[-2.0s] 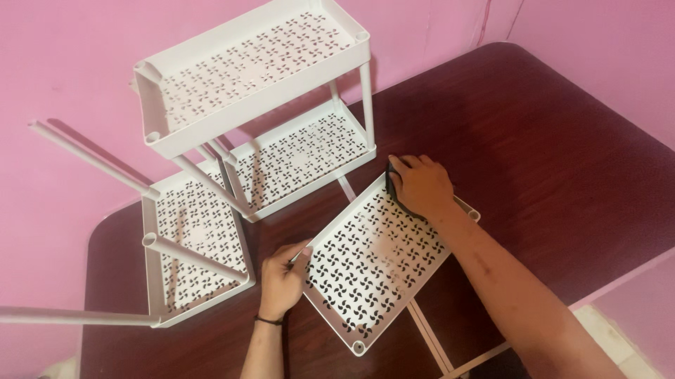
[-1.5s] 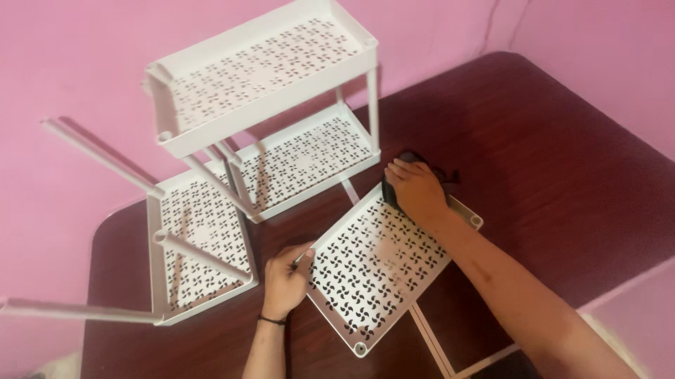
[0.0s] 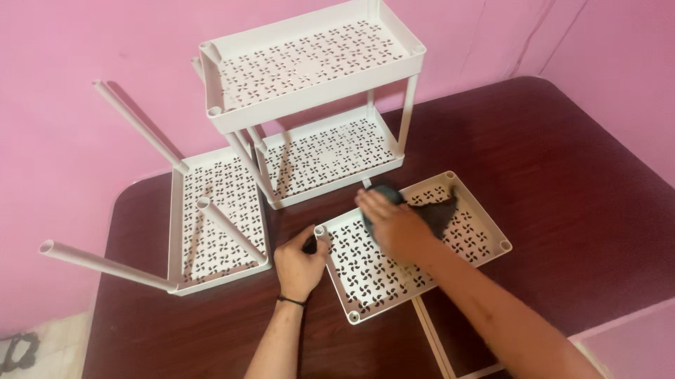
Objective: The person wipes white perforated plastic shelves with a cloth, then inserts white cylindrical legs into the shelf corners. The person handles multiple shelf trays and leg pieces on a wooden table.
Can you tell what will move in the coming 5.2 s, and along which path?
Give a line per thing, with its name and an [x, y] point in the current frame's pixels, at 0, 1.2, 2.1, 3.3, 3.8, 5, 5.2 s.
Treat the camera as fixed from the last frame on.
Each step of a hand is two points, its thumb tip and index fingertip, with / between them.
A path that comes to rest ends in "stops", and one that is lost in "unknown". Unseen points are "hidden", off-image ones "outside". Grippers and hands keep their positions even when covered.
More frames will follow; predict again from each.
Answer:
white perforated shelf tray without legs: [411, 245] [410, 275] [395, 300] [389, 273] stops
dark gray and yellow cloth: [409, 213] [420, 214] [381, 222] [374, 208] [370, 209] [384, 210] [370, 210]
left hand: [323, 237]/[314, 226] [356, 262]/[340, 268] [342, 249]/[328, 216] [336, 242]/[314, 215] [332, 240]/[313, 216] [327, 244]/[313, 221] [326, 244]/[313, 221]
right hand: [373, 222]/[357, 195] [394, 219]/[394, 201] [354, 230]/[336, 206] [351, 228]/[324, 205] [332, 229]/[310, 204] [356, 213]/[338, 189] [344, 234]/[308, 214]

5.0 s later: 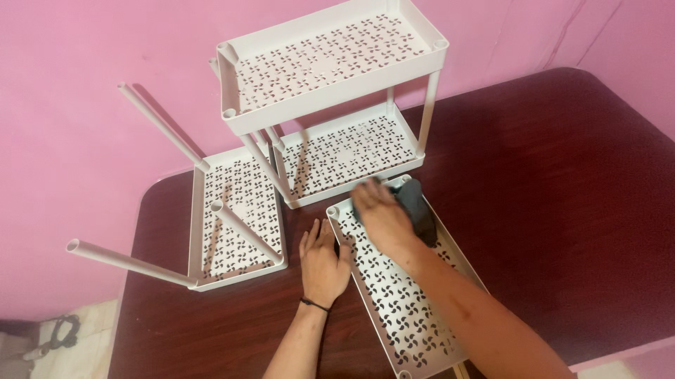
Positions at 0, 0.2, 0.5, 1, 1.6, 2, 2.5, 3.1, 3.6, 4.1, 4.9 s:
white perforated shelf tray without legs: [405, 274] [404, 271] [402, 271] [407, 270] [466, 264] [446, 264] [446, 264] [446, 263] [436, 258] [429, 256] [432, 253]
dark gray and yellow cloth: [403, 211] [387, 210] [393, 196] [398, 198] [390, 226] [361, 233] [400, 229] [435, 216] [404, 226] [468, 202] [476, 204]
left hand: [342, 243]/[329, 220] [341, 244]/[329, 219] [345, 242]/[331, 222] [360, 248]/[335, 212] [372, 254]/[356, 224] [353, 251]/[344, 218] [355, 243]/[346, 215] [353, 242]/[348, 216] [347, 245]/[339, 218] [348, 241]/[340, 217] [344, 236]/[340, 218]
right hand: [374, 212]/[356, 188] [360, 234]/[325, 212] [374, 203]/[382, 167] [401, 198]/[409, 173] [380, 221]/[387, 208] [352, 228]/[358, 225] [391, 225]/[388, 199] [420, 233]/[412, 191] [356, 245]/[348, 215] [452, 205]/[469, 173] [472, 194]/[470, 168]

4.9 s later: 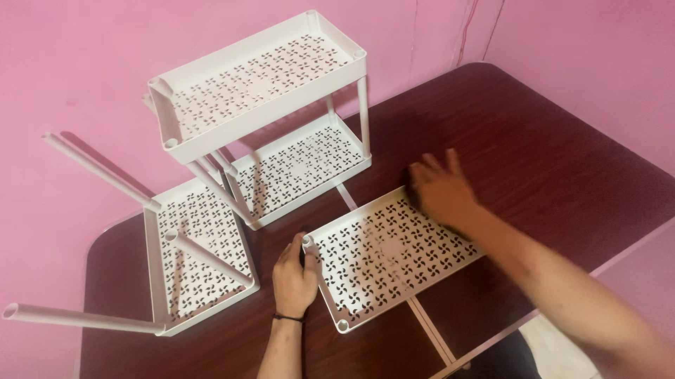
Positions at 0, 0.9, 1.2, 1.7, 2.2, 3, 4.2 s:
white perforated shelf tray without legs: [393, 249] [392, 252] [381, 259] [369, 262] [361, 258] [361, 259] [371, 251]
dark gray and yellow cloth: [424, 196] [457, 183] [450, 184] [452, 206] [442, 200] [472, 230] [478, 227]
left hand: [308, 251]/[301, 234] [334, 258]/[325, 238] [383, 260]/[357, 217] [417, 259]/[380, 201] [414, 253]/[375, 197] [410, 253]/[373, 201] [418, 248]/[382, 194]
right hand: [419, 187]/[413, 165] [426, 190]/[417, 166] [409, 190]/[412, 171] [422, 215]/[415, 188] [408, 204]/[408, 178] [426, 223]/[427, 225] [452, 227]/[455, 224]

